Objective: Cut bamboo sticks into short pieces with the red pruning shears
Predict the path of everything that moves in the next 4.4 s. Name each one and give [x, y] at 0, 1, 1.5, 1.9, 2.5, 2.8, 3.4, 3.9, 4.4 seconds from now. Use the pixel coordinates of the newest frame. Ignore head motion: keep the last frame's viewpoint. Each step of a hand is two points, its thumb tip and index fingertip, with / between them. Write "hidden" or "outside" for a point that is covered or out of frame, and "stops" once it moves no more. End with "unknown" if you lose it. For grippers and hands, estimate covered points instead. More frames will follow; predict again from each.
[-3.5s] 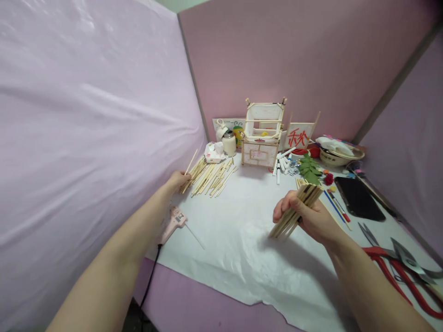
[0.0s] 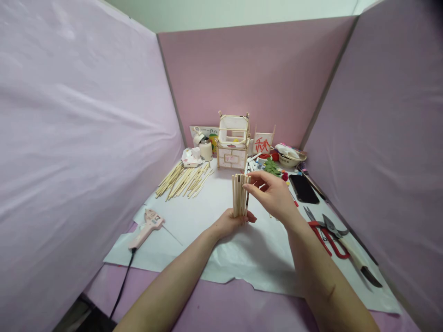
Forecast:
left hand: [249, 220]/[254, 218] [251, 220]/[254, 220] [251, 220]/[255, 222] [252, 219]/[255, 220] [250, 214]/[256, 214] [252, 216]/[256, 218] [249, 212]/[253, 214] stops
right hand: [246, 185]/[246, 179] [245, 186]/[244, 186] [238, 195]/[231, 182] [238, 187]/[232, 192] [243, 185]/[235, 192] [240, 187]/[234, 195] [241, 184]/[232, 191] [309, 209]/[309, 201] [348, 250]/[355, 257]

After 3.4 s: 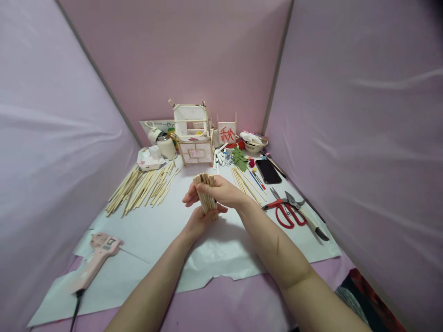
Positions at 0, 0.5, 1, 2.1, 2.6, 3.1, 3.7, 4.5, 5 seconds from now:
bundle of bamboo sticks: [207, 196] [207, 192] [209, 194] [190, 186] [200, 190] [201, 191] stops
red pruning shears: [293, 204] [293, 204] [293, 207] [222, 208] [223, 218] [241, 196] [209, 162] [230, 177] [240, 204]
left hand: [219, 209]/[224, 209] [218, 208]/[223, 209] [218, 210]/[222, 209] [207, 200]/[209, 198] [213, 203]/[214, 201] [213, 204]/[216, 202] [214, 204]/[220, 204] [214, 202]/[218, 202] [214, 203]/[217, 201]
right hand: [197, 186]/[192, 194] [273, 193]/[272, 185] [306, 219]/[311, 222] [233, 219]/[235, 208] [209, 227]/[226, 211] [233, 206]/[235, 189] [204, 183]/[212, 171] [231, 195]/[229, 181] [257, 219]/[250, 206]

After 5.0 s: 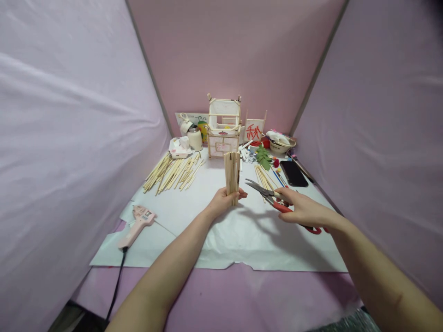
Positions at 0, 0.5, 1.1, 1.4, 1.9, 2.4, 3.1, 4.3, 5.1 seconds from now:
red pruning shears: [271, 196] [265, 188] [261, 187] [259, 186] [260, 186] [261, 187] [262, 186] [259, 188] [259, 189]
right hand: [284, 215]/[277, 202] [281, 205]/[275, 192] [278, 203]/[271, 190] [275, 203]/[270, 192] [276, 196]/[274, 190] [277, 200]/[274, 192] [276, 201]/[267, 189] [272, 203]/[262, 188] [275, 201]/[273, 193]

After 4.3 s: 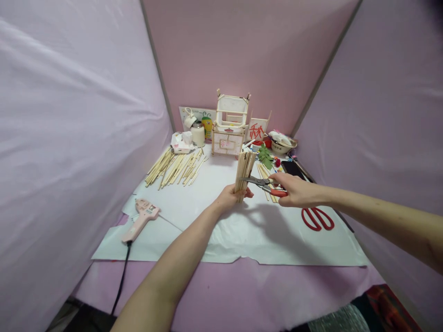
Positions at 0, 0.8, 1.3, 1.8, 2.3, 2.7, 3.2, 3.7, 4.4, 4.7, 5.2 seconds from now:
bundle of bamboo sticks: [244, 176] [245, 176] [247, 188] [235, 208] [231, 210] stops
red pruning shears: [267, 184] [267, 186] [276, 192] [277, 210] [271, 209] [270, 213] [265, 218] [272, 218] [271, 219] [274, 217] [275, 222]
left hand: [250, 190]/[250, 193] [250, 191]/[250, 194] [254, 204]/[252, 206] [243, 218]/[243, 221] [240, 220]/[240, 225] [240, 221]/[240, 225] [241, 220]/[240, 223] stops
right hand: [281, 199]/[270, 185] [283, 197]/[281, 190] [291, 207]/[284, 202] [289, 224]/[275, 222] [280, 224]/[270, 217] [279, 228]/[271, 217] [275, 229]/[272, 217] [279, 234]/[270, 218] [278, 236]/[268, 219] [282, 229]/[278, 216] [284, 238]/[273, 222]

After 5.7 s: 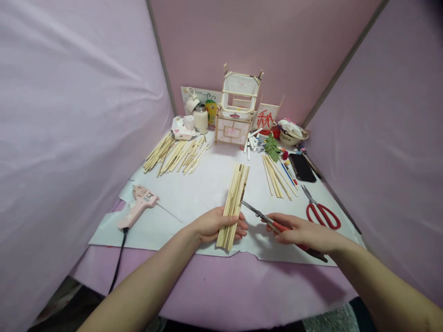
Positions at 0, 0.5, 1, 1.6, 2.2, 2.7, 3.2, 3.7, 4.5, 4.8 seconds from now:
bundle of bamboo sticks: [233, 207] [233, 215] [231, 216] [227, 217] [226, 215] [221, 214] [216, 210] [213, 190] [208, 196] [208, 196]
red pruning shears: [268, 220] [262, 222] [261, 225] [260, 224] [263, 220] [260, 217] [260, 216] [265, 214] [257, 220] [258, 219]
bamboo stick with dark mark: hidden hidden hidden hidden hidden hidden [239, 212] [242, 208] [243, 198] [244, 198]
left hand: [241, 219]/[243, 220] [242, 228]/[245, 230] [238, 229]/[242, 232] [237, 227]/[246, 225] [242, 227]/[245, 226] [240, 222]/[243, 221] [236, 213]/[236, 213] [217, 199]/[216, 190] [238, 210]/[239, 216] [242, 209]/[240, 217]
right hand: [278, 238]/[265, 229] [278, 243]/[264, 236] [282, 253]/[269, 243] [278, 250]/[266, 241] [280, 242]/[264, 236] [268, 233]/[262, 231] [265, 230]/[263, 230] [267, 228]/[264, 227] [261, 234]/[256, 230] [264, 236]/[256, 230]

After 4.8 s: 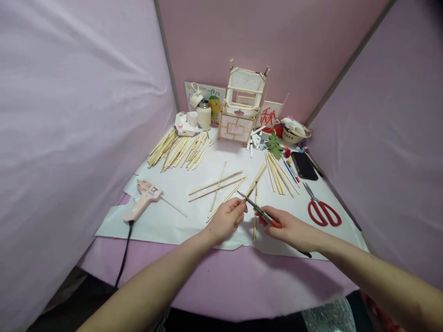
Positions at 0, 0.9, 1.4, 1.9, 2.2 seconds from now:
bamboo stick with dark mark: [248, 194] [245, 203] [247, 197] [235, 187] [236, 187]
left hand: [247, 203]/[245, 212] [247, 206]/[243, 214] [247, 207]/[243, 208] [237, 202]/[237, 200] [234, 198]/[238, 196]

